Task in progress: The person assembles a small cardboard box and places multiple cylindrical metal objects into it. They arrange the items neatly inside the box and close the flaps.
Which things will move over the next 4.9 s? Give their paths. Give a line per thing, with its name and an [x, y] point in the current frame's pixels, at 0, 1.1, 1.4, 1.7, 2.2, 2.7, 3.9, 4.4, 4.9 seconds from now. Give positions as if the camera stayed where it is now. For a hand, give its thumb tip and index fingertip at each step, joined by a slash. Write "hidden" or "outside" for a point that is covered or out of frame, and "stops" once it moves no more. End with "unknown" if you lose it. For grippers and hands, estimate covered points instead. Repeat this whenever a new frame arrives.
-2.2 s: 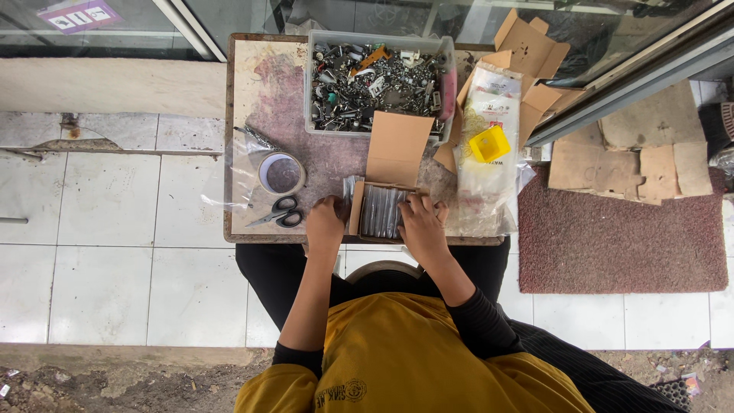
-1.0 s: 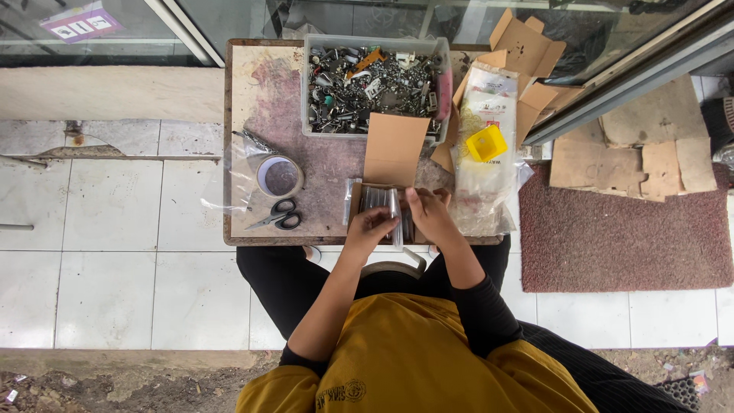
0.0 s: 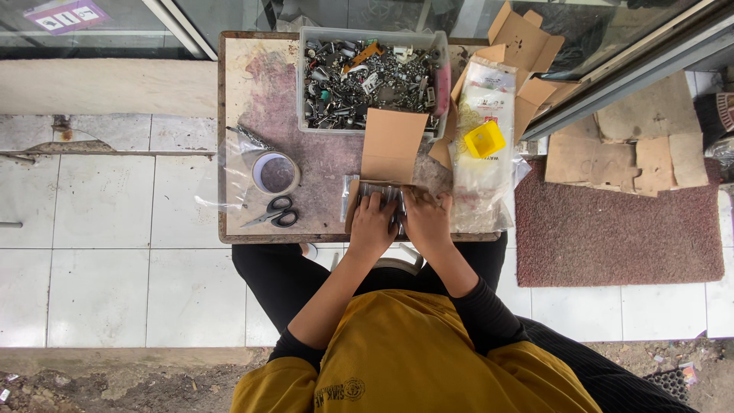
wrapped metal cylinder: [345, 198] [345, 198] [345, 208] [334, 198] [366, 177] [408, 205] hidden hidden hidden
left hand: [393, 226]/[394, 206] [404, 218]/[397, 201] [401, 226]/[400, 213] [402, 222]/[395, 205] [405, 224]/[403, 204] [399, 232]/[403, 205] [422, 227]/[414, 200] [404, 221]/[399, 195] [403, 226]/[394, 202]
right hand: [407, 217]/[404, 192] [337, 183]/[340, 182] [343, 186]/[336, 177] [325, 184]/[321, 176] [363, 155]/[365, 145] [407, 191]/[416, 185] [414, 193]/[415, 180] [410, 195]/[405, 170] [409, 187]/[407, 170]

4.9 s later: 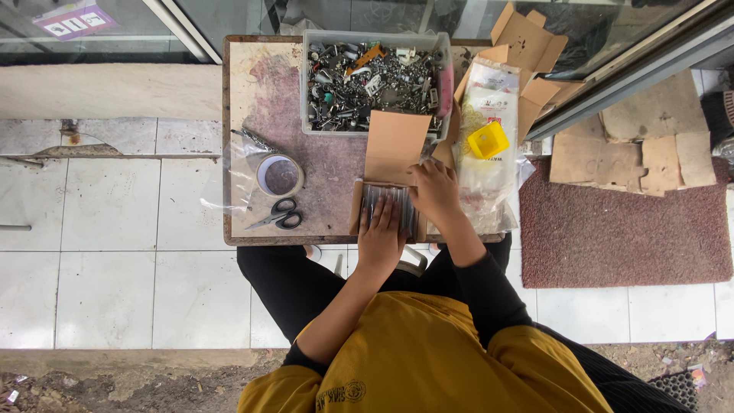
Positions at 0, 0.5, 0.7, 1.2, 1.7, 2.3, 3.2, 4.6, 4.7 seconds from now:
small cardboard box: [388, 206] [389, 206] [390, 207] [390, 206] [389, 207] [388, 208] [325, 189] [307, 188] [306, 188]
roll of clear tape: [281, 177] [281, 177] [281, 177] [281, 177] [281, 177] [281, 177] [245, 191] [406, 172] [391, 149]
left hand: [407, 228]/[398, 204] [390, 229]/[381, 206] [385, 227]/[382, 202] [388, 227]/[386, 203] [397, 230]/[401, 215] [303, 205]/[283, 193] [259, 213]/[252, 210] [344, 214]/[307, 191] [343, 211]/[294, 188]
right hand: [413, 189]/[410, 172] [398, 228]/[396, 214] [397, 232]/[387, 206] [397, 232]/[393, 214] [382, 187]/[377, 185] [406, 229]/[426, 201] [339, 208]/[354, 173] [420, 183]/[426, 160] [403, 160]/[412, 133]

